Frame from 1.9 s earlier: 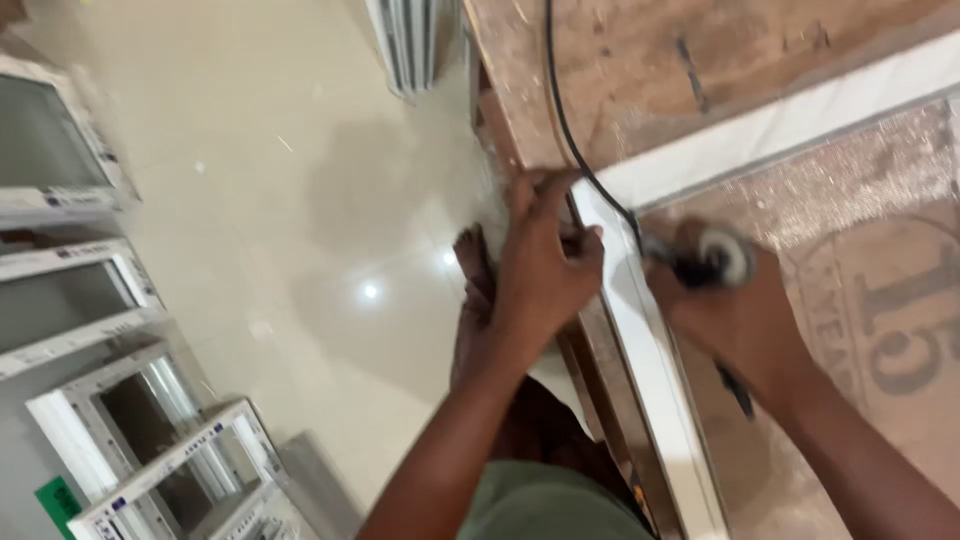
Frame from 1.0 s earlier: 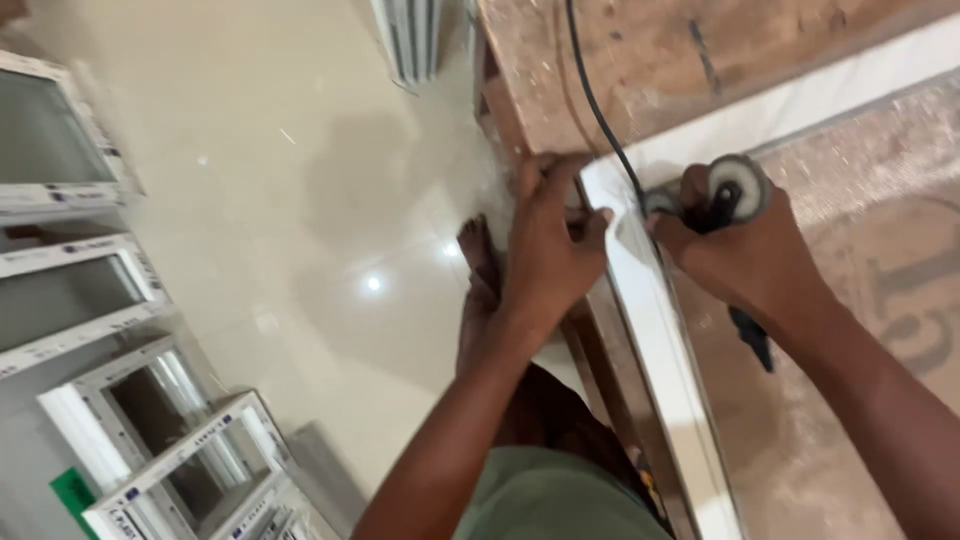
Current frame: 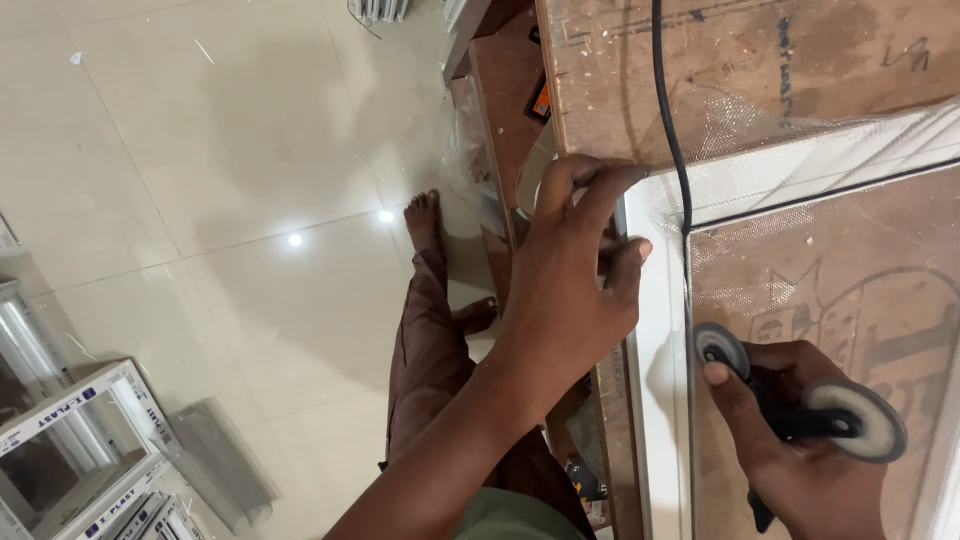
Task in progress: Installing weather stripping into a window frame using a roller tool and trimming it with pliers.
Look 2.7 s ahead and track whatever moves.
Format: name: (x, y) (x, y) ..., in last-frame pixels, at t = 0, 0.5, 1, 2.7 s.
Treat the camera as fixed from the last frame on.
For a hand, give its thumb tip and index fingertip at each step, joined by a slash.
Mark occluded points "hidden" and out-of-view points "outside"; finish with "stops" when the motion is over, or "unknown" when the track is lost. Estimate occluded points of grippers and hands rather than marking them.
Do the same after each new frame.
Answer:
black two-wheeled spline roller: (783, 413) (793, 433) (810, 469) outside
left hand: (644, 247)/(644, 173) (648, 249)/(648, 179) (629, 258)/(618, 175) outside/(735, 509)
right hand: (716, 369)/(736, 377) (728, 391)/(748, 391) (747, 422)/(764, 416) outside

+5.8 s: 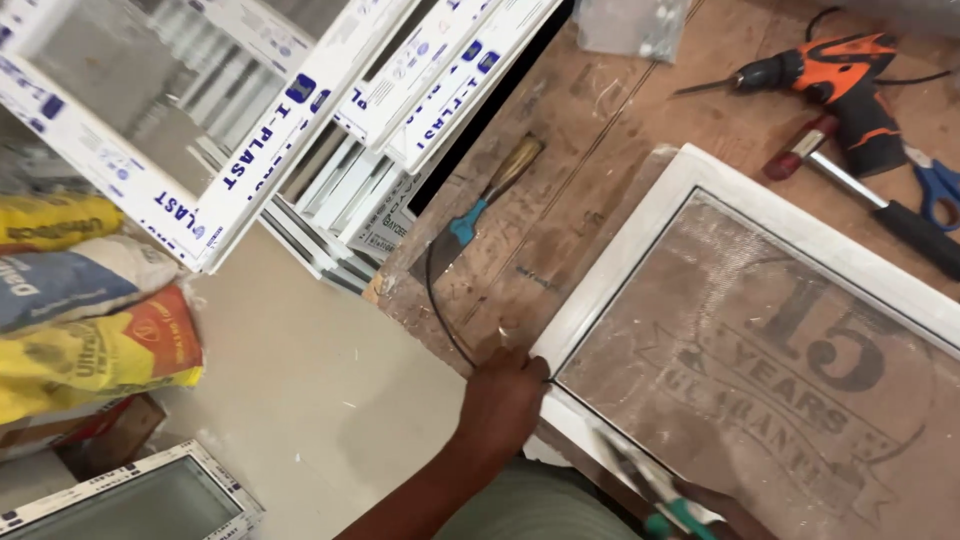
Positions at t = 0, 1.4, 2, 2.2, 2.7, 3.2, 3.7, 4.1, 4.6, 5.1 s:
green-handled cutting pliers: (660, 495) (616, 474) (597, 469) (595, 472) (598, 476) (594, 472) (590, 468) (586, 437) (576, 440) hidden
black rubber weather strip: (437, 312) (447, 333) (450, 346) (451, 349) (453, 350) (453, 354) (453, 355) (460, 362) (465, 461) (474, 489)
left hand: (545, 390)/(540, 382) (539, 396)/(537, 391) (543, 400)/(536, 392) (542, 401)/(538, 393) (544, 403)/(538, 394) (543, 403)/(539, 393) (543, 400)/(539, 393) (551, 399)/(546, 394) (543, 408)/(528, 423) (489, 462)/(478, 478)
right hand: (683, 524)/(667, 483) (597, 509)/(613, 472) (581, 492)/(595, 456) (579, 497)/(594, 458) (582, 504)/(596, 469) (576, 495)/(592, 460) (576, 492)/(590, 455) (582, 468)/(582, 432) (575, 464)/(576, 425) (580, 451)/(579, 403)

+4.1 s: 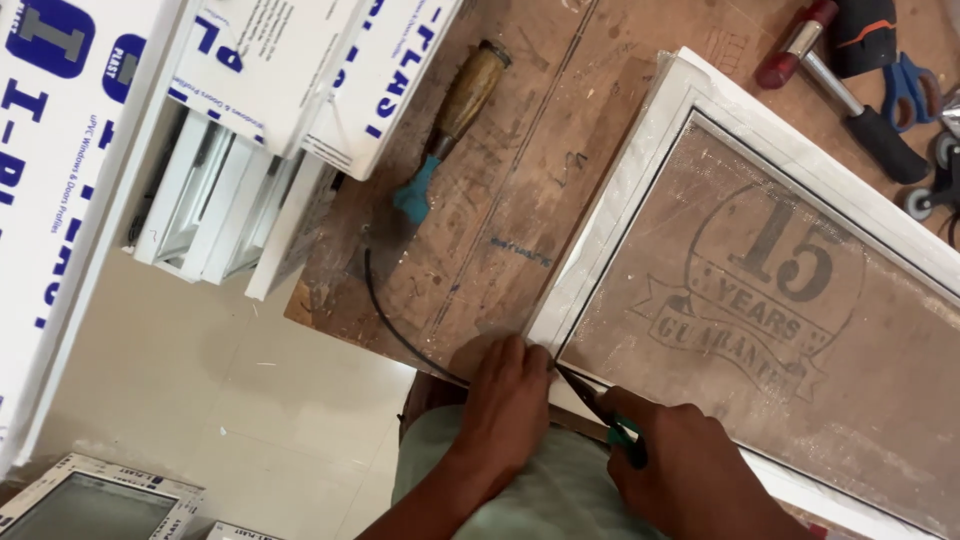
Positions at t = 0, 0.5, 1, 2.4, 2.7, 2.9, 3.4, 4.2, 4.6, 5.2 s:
green-handled cutting pliers: (612, 422) (589, 422) hidden (604, 466) (577, 435) (580, 445) (613, 465) (657, 480) (685, 467) (645, 487)
black rubber weather strip: (390, 327) (435, 436) (458, 458) (355, 318) stops
left hand: (551, 379)/(542, 373) (552, 399)/(536, 418) (523, 497)/(510, 515) (558, 417)/(532, 319) (555, 415)/(533, 321) (563, 409)/(529, 317) (558, 414)/(521, 314) (531, 395)/(485, 335) (549, 408)/(521, 379) (572, 409)/(525, 388)
right hand: (625, 465)/(601, 413) (608, 456)/(588, 403) (614, 442)/(586, 378) (598, 489)/(594, 440) (606, 487)/(574, 423) (610, 489)/(577, 428) (638, 498)/(615, 434) (641, 506)/(636, 446) (666, 474)/(666, 426) (656, 445)/(640, 409)

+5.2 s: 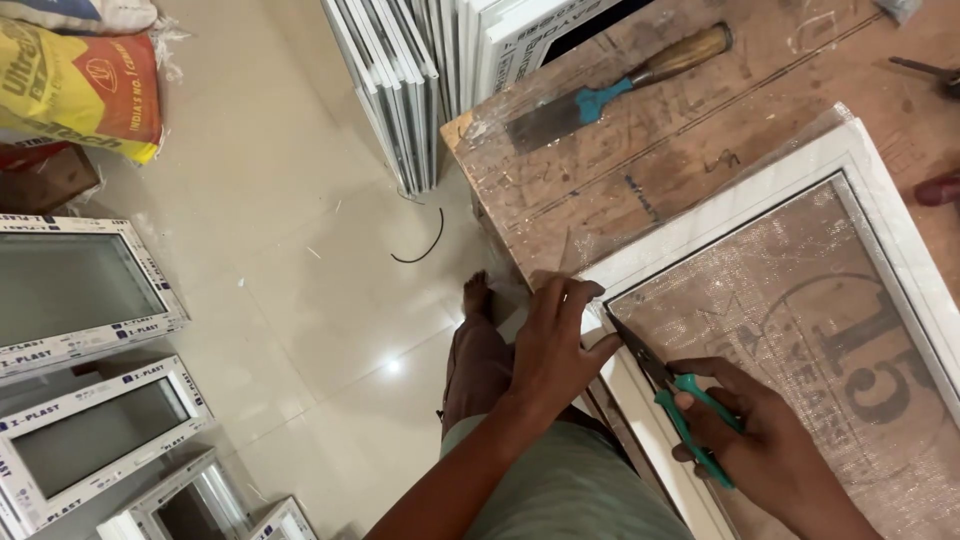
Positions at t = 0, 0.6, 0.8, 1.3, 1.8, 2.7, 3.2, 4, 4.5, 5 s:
green-handled cutting pliers: (669, 388) (758, 428) (824, 456) (859, 488) outside (926, 383) (889, 392) stops
white window frame with mesh screen: (840, 442) (840, 442) (840, 442) (840, 442) (840, 442) outside hidden hidden hidden hidden
left hand: (616, 342)/(596, 291) (625, 306)/(607, 250) (700, 361)/(705, 297) (742, 475)/(749, 435) (592, 426)/(574, 404) (829, 461)/(824, 440) unknown
right hand: (676, 399)/(669, 378) (765, 446)/(776, 422) (844, 477)/(849, 468) (902, 510)/(894, 498) outside outside unknown

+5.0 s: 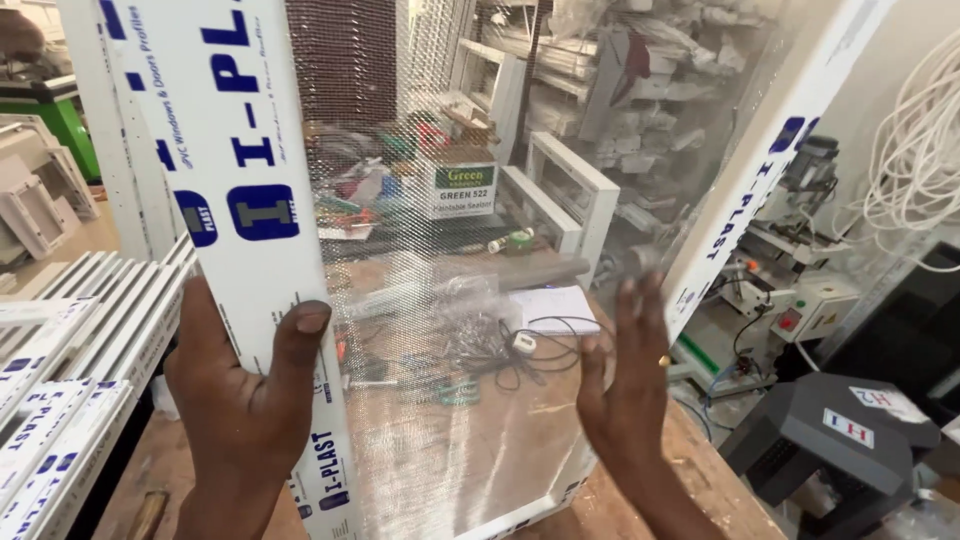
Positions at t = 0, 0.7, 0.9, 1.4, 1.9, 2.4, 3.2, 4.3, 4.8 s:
white window frame with mesh screen: (502, 225) (523, 247) (527, 249) (518, 282) (505, 292) (518, 260) (501, 256) (559, 237) (519, 275)
left hand: (318, 305)/(268, 281) (337, 293)/(291, 253) (332, 295)/(293, 260) (357, 292)/(328, 255) (350, 293)/(324, 255) (312, 274)/(294, 259) (272, 273)/(247, 240) (266, 286)/(258, 271) (249, 299)/(240, 285)
right hand: (590, 338)/(628, 281) (552, 509)/(574, 462) (543, 526)/(570, 485) outside/(512, 515) outside (367, 507)/(374, 455) outside outside outside

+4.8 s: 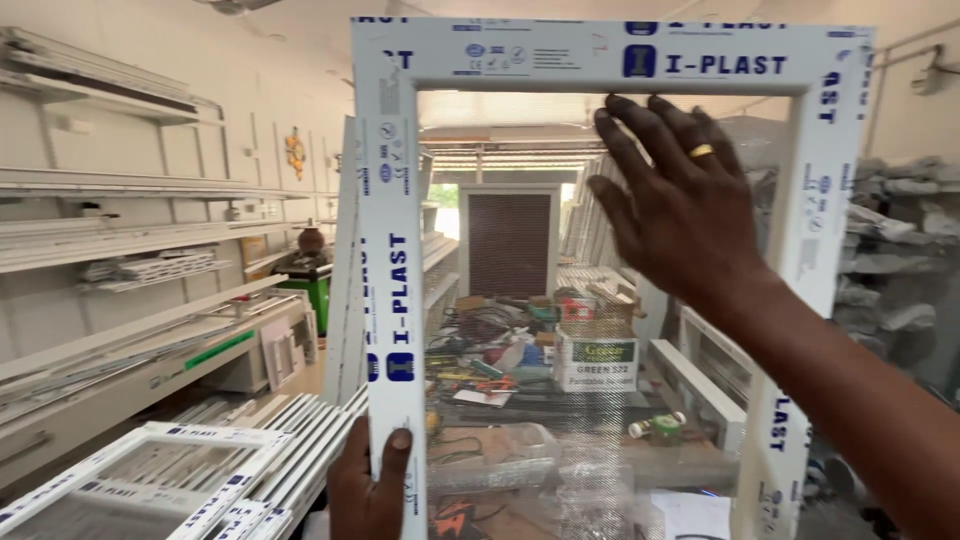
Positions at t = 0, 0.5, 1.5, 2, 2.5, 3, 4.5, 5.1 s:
white window frame with mesh screen: (588, 442) (581, 439) (585, 429) (810, 440) outside outside outside outside
left hand: (402, 428)/(398, 415) (402, 424)/(398, 419) (425, 430)/(407, 418) (575, 422)/(549, 380) (394, 477)/(437, 443) outside outside outside
right hand: (597, 183)/(606, 125) (710, 255)/(736, 185) (860, 218)/(870, 230) unknown

